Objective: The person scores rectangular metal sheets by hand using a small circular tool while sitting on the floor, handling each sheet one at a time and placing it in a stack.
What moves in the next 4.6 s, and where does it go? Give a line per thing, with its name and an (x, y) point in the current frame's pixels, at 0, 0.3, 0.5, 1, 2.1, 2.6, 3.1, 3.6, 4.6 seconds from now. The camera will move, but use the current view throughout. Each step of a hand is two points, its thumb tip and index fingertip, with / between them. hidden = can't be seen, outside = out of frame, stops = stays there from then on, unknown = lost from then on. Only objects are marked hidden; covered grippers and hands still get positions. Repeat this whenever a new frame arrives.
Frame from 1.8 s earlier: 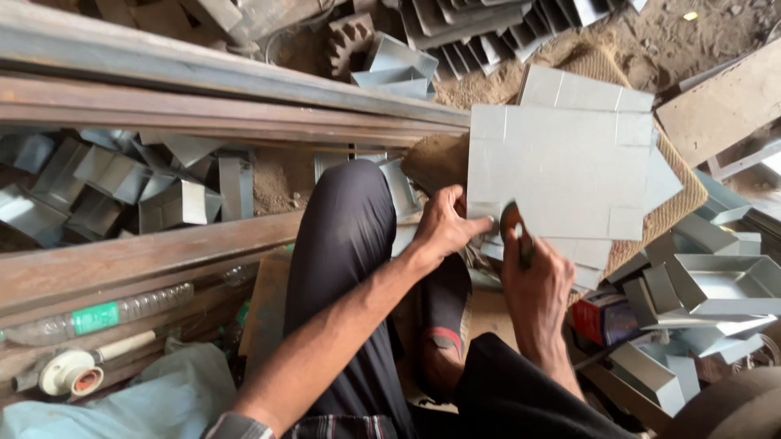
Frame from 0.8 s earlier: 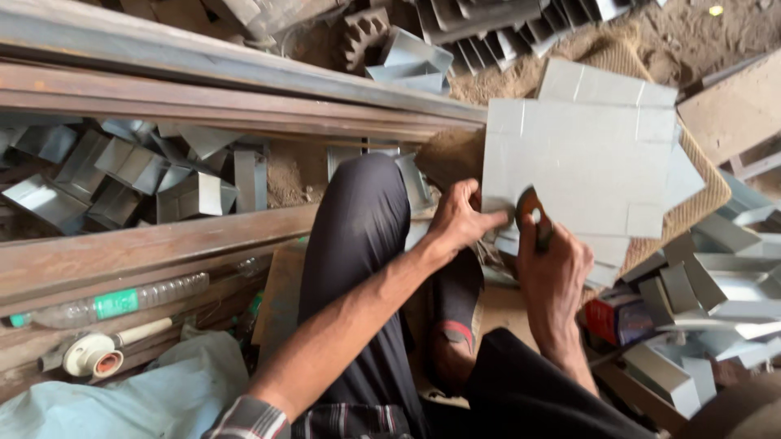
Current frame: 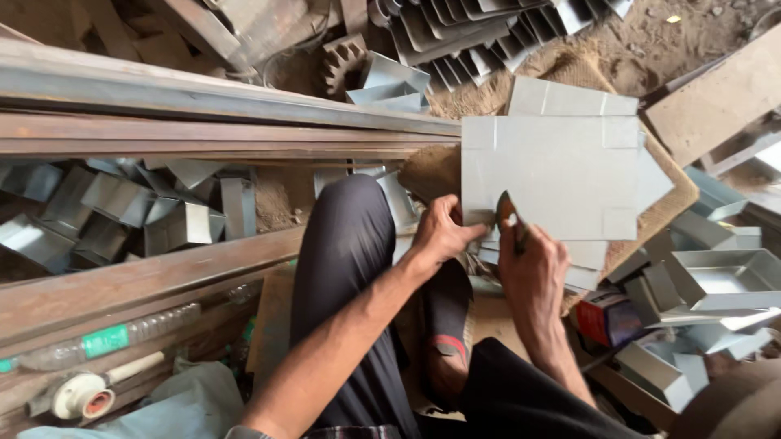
small green and orange cutting disc: (511, 221) (504, 243) (504, 252) (505, 254) (509, 266) stops
rectangular scored metal sheet: (550, 178) (546, 190) (546, 190) (548, 197) (555, 199) (552, 197) (551, 201) stops
left hand: (486, 228)/(473, 222) (483, 237)/(471, 225) (482, 234)/(471, 222) (484, 240)/(470, 231) (492, 239)/(462, 214) (487, 241)/(471, 230) stops
right hand: (506, 225)/(513, 246) (497, 240)/(508, 264) (496, 253)/(506, 267) (498, 254)/(508, 247) (499, 260)/(508, 259) (497, 261)/(504, 266) (495, 262)/(504, 260) stops

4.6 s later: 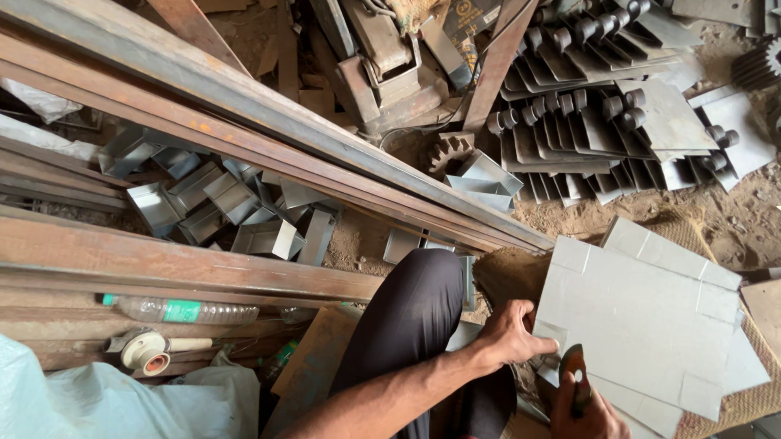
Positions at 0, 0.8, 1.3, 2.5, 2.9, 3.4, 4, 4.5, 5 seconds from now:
small green and orange cutting disc: (576, 377) (581, 349) (578, 348) (586, 348) (583, 354) (581, 353) (584, 347) (579, 345) (584, 330)
left hand: (555, 345)/(535, 318) (556, 343)/(539, 325) (555, 343)/(526, 304) (557, 347)/(541, 329) (560, 346)/(542, 329) (556, 345)/(522, 302) (553, 347)/(538, 328) (551, 340)/(539, 321) (552, 339)/(535, 322)
right hand: (568, 371)/(576, 367) (575, 348)/(577, 362) (572, 346)/(576, 358) (577, 345)/(581, 358) (574, 353)/(576, 367) (573, 351)/(579, 358) (575, 348)/(576, 372) (571, 343)/(576, 372) (578, 332)/(579, 357)

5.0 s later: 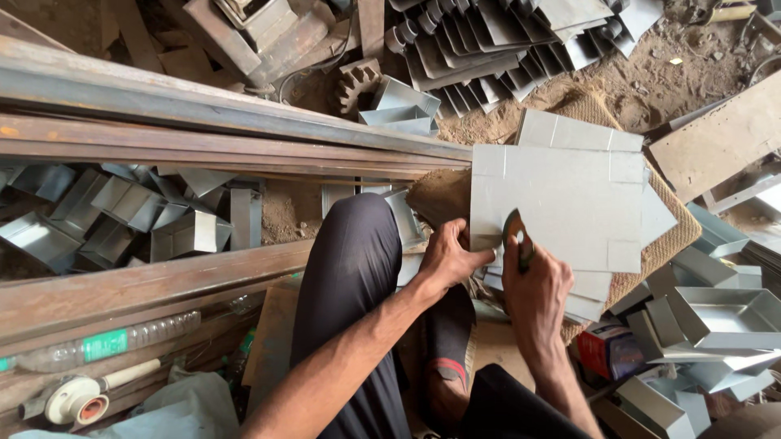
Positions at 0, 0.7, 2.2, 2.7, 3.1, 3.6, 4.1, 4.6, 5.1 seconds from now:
small green and orange cutting disc: (517, 238) (582, 229) (524, 235) (502, 233) (500, 227) (507, 234) (512, 247) (503, 235) (500, 224)
rectangular scored metal sheet: (558, 209) (551, 207) (570, 275) (557, 266) (557, 268) (563, 265) stops
left hand: (493, 254)/(476, 242) (484, 243)/(470, 233) (484, 234)/(481, 217) (475, 244)/(467, 221) (486, 246)/(475, 222) (484, 247)/(473, 222) (480, 252)/(481, 238) (482, 249)/(471, 220) (488, 243)/(464, 213)
right hand: (511, 241)/(517, 264) (569, 240)/(563, 240) (521, 246)/(526, 245) (500, 242)/(507, 248) (499, 235)/(506, 244) (504, 242)/(509, 245) (509, 255)/(515, 258) (501, 242)/(507, 246) (497, 233)/(506, 237)

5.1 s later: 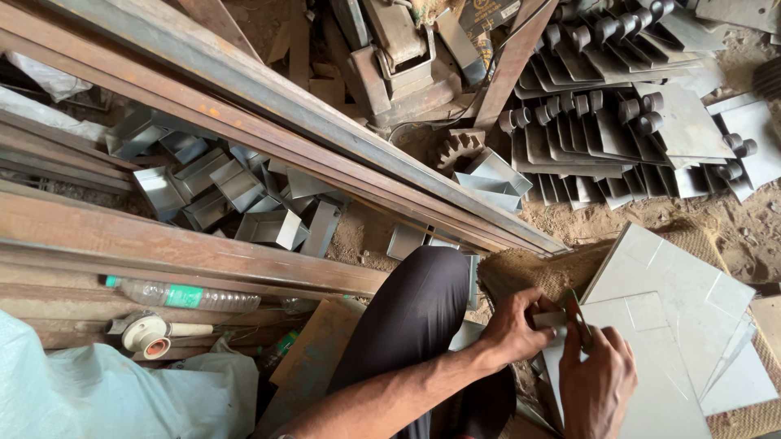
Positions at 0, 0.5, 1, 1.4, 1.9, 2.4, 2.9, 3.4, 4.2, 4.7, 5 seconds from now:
small green and orange cutting disc: (577, 320) (578, 321) (579, 329) (579, 341) (579, 335) (579, 320) (604, 380) (602, 372) (593, 328) (578, 322) (583, 331)
rectangular scored metal sheet: (632, 382) (631, 385) (630, 387) (625, 385) (626, 381) (629, 386) (640, 389) (642, 394) (646, 407) (632, 377) (633, 382)
left hand: (558, 333)/(538, 295) (558, 339)/(537, 297) (556, 337)/(546, 309) (546, 336)/(546, 322) (547, 332)/(544, 304) (545, 335)/(542, 308) (563, 328)/(567, 312) (560, 330)/(568, 313) (566, 336)/(566, 315) (554, 330)/(557, 315) (553, 333)/(558, 317)
right hand: (573, 328)/(580, 335) (575, 329)/(579, 338) (575, 337)/(580, 344) (576, 346)/(581, 349) (576, 341)/(580, 342) (574, 329)/(579, 334) (589, 387)/(621, 374) (589, 375)/(621, 357) (595, 341)/(594, 334) (580, 330)/(584, 333) (580, 339)/(581, 326)

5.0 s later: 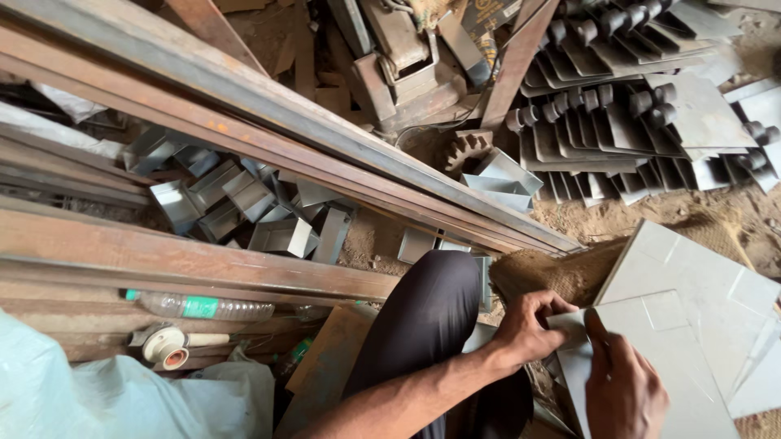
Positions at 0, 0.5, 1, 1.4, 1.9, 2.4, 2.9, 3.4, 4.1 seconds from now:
small green and orange cutting disc: (598, 333) (595, 334) (594, 335) (595, 334) (593, 330) (589, 323) (588, 319) (586, 312) (591, 325)
right hand: (596, 341)/(596, 327) (595, 340)/(596, 335) (596, 345)/(596, 337) (598, 342)/(598, 330) (597, 341)/(594, 328) (592, 336)/(594, 331) (594, 334)/(596, 331) (590, 326)/(590, 320) (596, 338)/(595, 334)

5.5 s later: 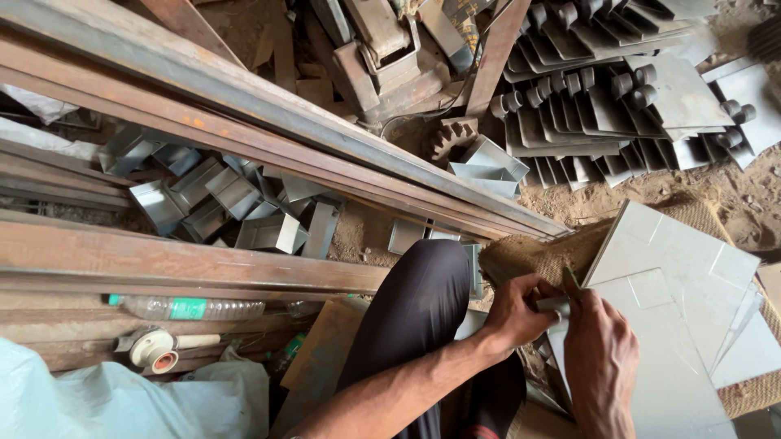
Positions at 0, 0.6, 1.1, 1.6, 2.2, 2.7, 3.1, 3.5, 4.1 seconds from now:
small green and orange cutting disc: (572, 288) (574, 297) (581, 301) (585, 309) (591, 317) (589, 312) (553, 269) (536, 260) (539, 251)
rectangular scored metal sheet: (638, 363) (635, 363) (636, 369) (639, 367) (632, 360) (674, 386) (661, 379) (633, 378) outside
left hand: (555, 319)/(558, 301) (559, 315)/(552, 301) (556, 314)/(558, 297) (557, 308)/(556, 296) (550, 303)/(552, 285) (545, 268)/(547, 266) (556, 272)/(552, 265) (540, 259)/(535, 250) (540, 249)/(536, 240)
right hand: (578, 302)/(580, 305) (577, 305)/(575, 306) (584, 314)/(580, 307) (591, 322)/(589, 315) (596, 329)/(600, 330) (597, 324)/(618, 304) (682, 410)/(746, 413) outside outside

